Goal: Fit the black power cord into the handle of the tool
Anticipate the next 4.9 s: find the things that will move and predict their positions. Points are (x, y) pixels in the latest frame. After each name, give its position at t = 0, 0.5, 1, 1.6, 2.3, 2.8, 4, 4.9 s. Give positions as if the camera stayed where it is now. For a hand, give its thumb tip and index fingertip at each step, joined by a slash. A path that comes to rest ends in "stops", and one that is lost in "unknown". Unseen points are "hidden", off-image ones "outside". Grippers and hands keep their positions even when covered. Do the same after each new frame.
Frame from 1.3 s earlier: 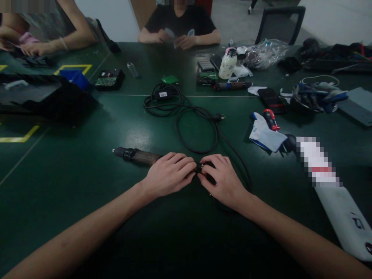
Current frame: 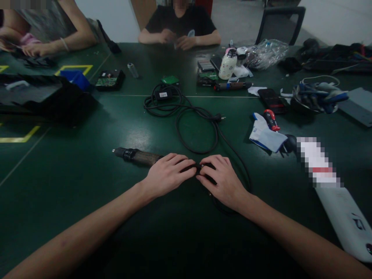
black and brown electric screwdriver: (155, 160) (151, 157) (105, 142) (41, 157) (47, 158) (108, 157) (145, 168) (151, 153)
black power cord: (217, 135) (218, 135) (216, 135) (176, 130) (174, 133) (208, 132) (218, 132) (218, 130)
left hand: (189, 172)/(195, 170) (188, 165)/(191, 162) (150, 132)/(149, 129) (90, 123)/(83, 123) (132, 129)/(125, 136) (194, 189)/(191, 189) (162, 231)/(165, 232) (184, 167)/(189, 155)
right hand: (200, 176)/(201, 176) (207, 172)/(203, 169) (212, 171)/(205, 168) (212, 170)/(204, 164) (212, 170)/(204, 166) (220, 172)/(213, 172) (189, 243)/(191, 234) (197, 187)/(194, 188)

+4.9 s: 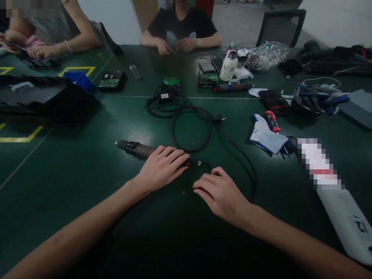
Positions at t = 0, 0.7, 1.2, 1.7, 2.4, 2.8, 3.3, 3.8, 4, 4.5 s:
black and brown electric screwdriver: (153, 153) (157, 160) stops
left hand: (185, 167)/(190, 156) (192, 173)/(192, 163) (192, 174)/(196, 165) (191, 174)/(196, 168) stops
right hand: (198, 187)/(195, 188) (203, 176)/(205, 177) stops

